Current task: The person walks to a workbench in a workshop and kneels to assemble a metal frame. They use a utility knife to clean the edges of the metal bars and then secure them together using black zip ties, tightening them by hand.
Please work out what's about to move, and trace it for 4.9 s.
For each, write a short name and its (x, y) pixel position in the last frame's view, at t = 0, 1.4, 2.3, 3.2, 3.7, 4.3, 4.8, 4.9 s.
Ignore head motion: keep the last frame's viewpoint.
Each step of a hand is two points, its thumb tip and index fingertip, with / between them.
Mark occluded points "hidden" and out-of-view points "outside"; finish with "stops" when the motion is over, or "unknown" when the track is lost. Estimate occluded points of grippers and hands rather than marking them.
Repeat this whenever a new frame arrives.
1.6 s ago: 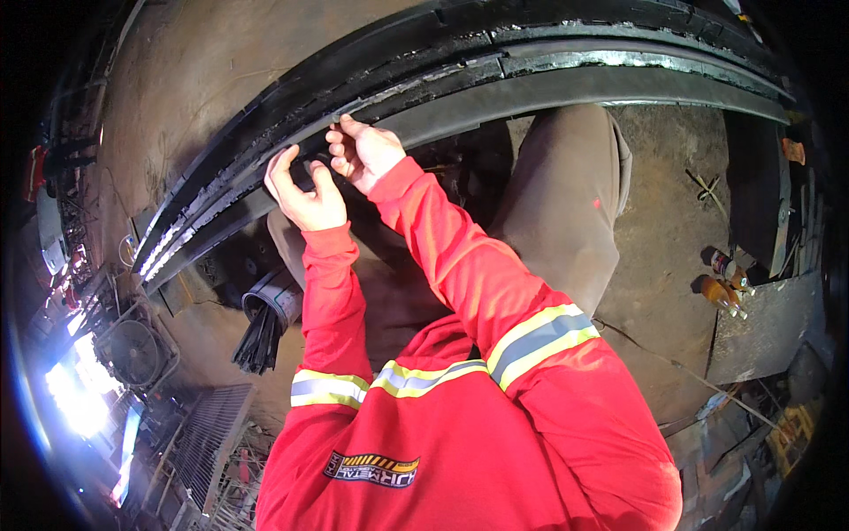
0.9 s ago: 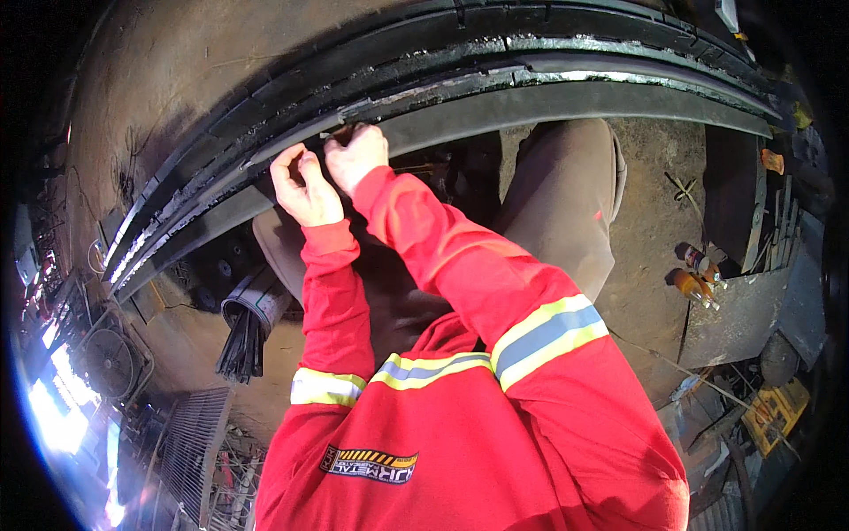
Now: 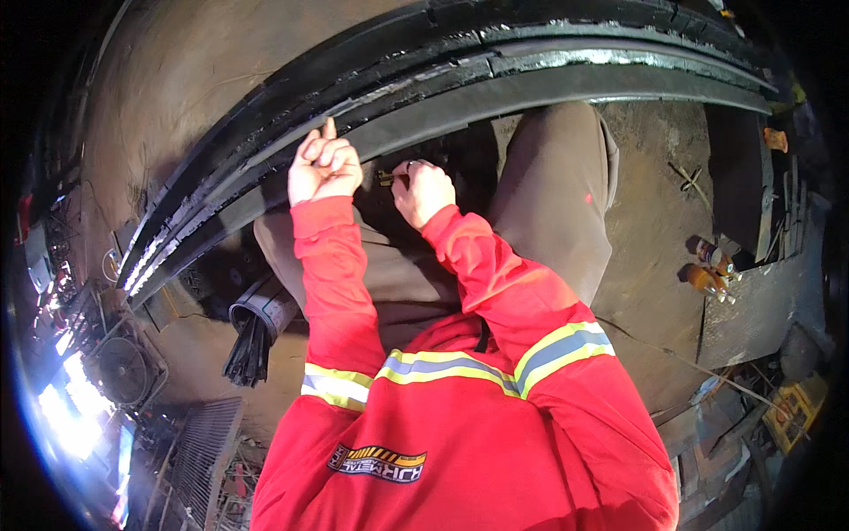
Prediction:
small utility knife: (395, 177) (336, 130) (346, 121) (313, 74) (330, 116) (326, 110) (337, 107) (336, 106)
left hand: (309, 131)/(330, 116) (332, 147)/(334, 144) (355, 124)/(324, 118) (332, 132)/(313, 123) (321, 121)/(316, 121) (325, 115)/(312, 118) (328, 120)/(330, 111) (327, 121)/(328, 116)
right hand: (399, 181)/(400, 175) (348, 127)/(323, 119) (347, 115)/(334, 118) (304, 100)/(300, 93) (336, 118)/(336, 114) (331, 111)/(330, 111) (344, 114)/(347, 108) (343, 114)/(346, 108)

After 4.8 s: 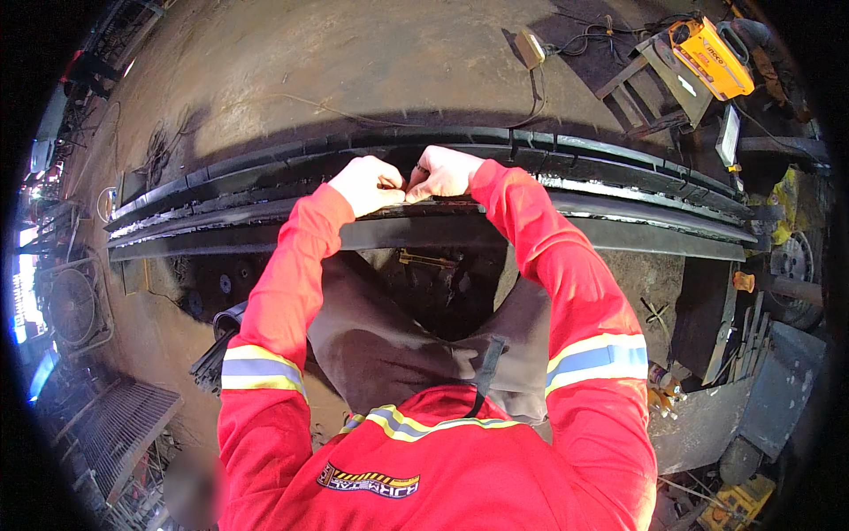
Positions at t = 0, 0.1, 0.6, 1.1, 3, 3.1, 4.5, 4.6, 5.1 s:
small utility knife: (406, 190) (405, 189) (406, 185) (410, 182) (416, 189) (417, 189) (399, 195) (395, 195) (386, 189)
left hand: (395, 198)/(398, 190) (394, 199)/(394, 194) (401, 198)/(397, 190) (403, 195)/(401, 188) (404, 198)/(401, 196) (403, 197)/(399, 196) (395, 205)/(381, 205) (393, 205)/(378, 207) (384, 210)/(367, 214)
right hand: (411, 200)/(412, 193) (410, 200)/(411, 193) (416, 194)/(414, 194) (422, 189)/(419, 189) (422, 203)/(425, 199) (420, 202)/(424, 197) (402, 202)/(395, 201) (400, 202)/(394, 199) (394, 200)/(384, 197)

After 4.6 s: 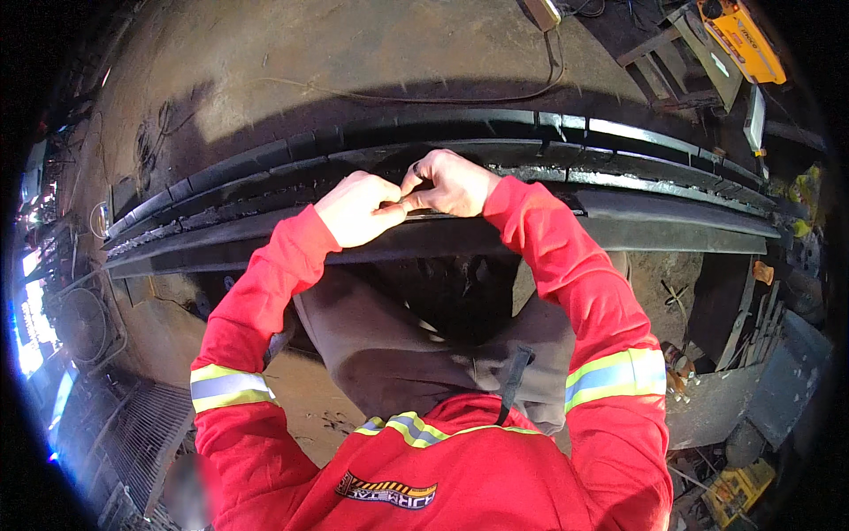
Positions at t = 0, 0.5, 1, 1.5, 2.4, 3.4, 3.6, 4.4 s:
black zip tie: hidden hidden hidden (407, 261) (391, 256) (398, 259) (398, 261) (389, 252)
left hand: (402, 211)/(384, 215) (392, 219)/(372, 226) (297, 293)/(296, 291) (414, 292)/(396, 309) (406, 284)/(401, 265) (401, 278)/(399, 273) (405, 279)/(398, 272) (394, 266)/(392, 261)
right hand: (410, 205)/(402, 200) (403, 205)/(391, 201) (299, 311)/(300, 296) (412, 213)/(403, 219) (398, 216)/(399, 224) (411, 216)/(405, 213) (410, 211)/(405, 211) (406, 208)/(404, 217)

